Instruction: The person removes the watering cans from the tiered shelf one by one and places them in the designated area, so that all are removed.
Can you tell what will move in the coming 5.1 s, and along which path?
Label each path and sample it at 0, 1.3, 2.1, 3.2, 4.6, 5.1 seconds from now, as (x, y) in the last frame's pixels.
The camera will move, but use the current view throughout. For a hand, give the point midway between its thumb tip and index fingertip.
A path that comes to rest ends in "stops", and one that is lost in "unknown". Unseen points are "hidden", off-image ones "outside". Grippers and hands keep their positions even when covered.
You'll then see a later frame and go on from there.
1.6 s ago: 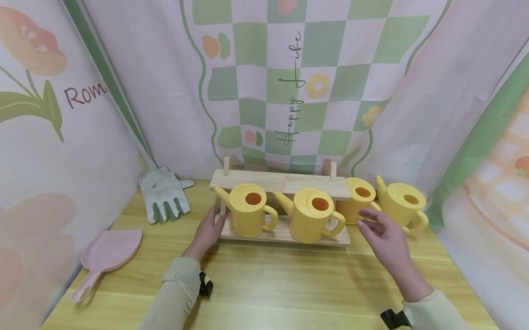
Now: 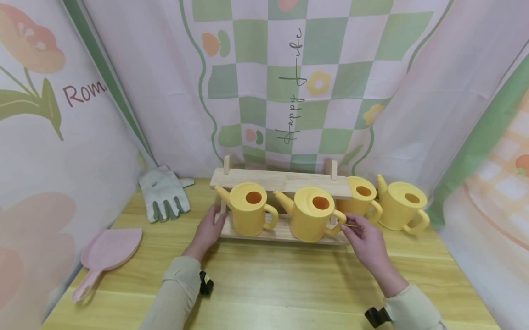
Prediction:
yellow watering can: (312, 214) (324, 216) (345, 219) (371, 226) (384, 238) (379, 240)
right hand: (353, 221) (367, 226) (390, 232) (417, 243) (429, 257) (423, 257)

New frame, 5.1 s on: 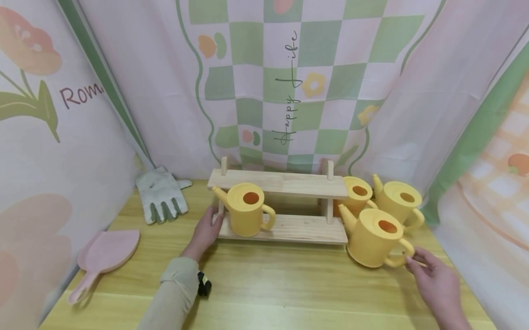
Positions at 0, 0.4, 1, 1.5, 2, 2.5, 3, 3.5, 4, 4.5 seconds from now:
right hand: (418, 255) (416, 255) (414, 256) (411, 257) (413, 252) (416, 236) (384, 226) (360, 219) (340, 216) (321, 218)

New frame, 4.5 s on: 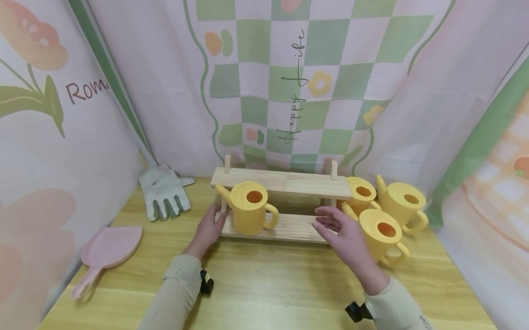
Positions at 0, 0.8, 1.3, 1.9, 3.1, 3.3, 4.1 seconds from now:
yellow watering can: (250, 208) (250, 208) (250, 208) (249, 209) (252, 211) (255, 210) (270, 209)
right hand: (325, 218) (298, 217) (291, 217) (286, 218) (289, 218) (292, 219) (309, 220)

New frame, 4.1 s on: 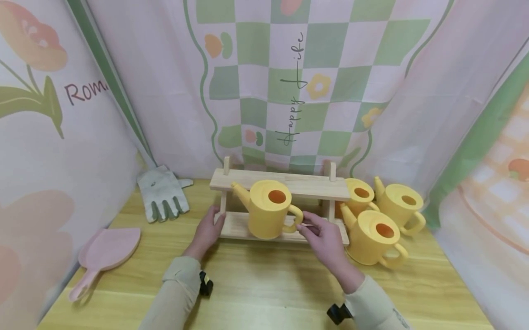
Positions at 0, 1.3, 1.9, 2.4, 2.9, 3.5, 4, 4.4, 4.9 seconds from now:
yellow watering can: (269, 210) (310, 204) (331, 201) (349, 200) (370, 198) (389, 200) (408, 203) (421, 205) (431, 211)
right hand: (308, 221) (352, 219) (377, 219) (394, 219) (416, 221) (434, 223) (454, 228) (467, 233) (479, 238)

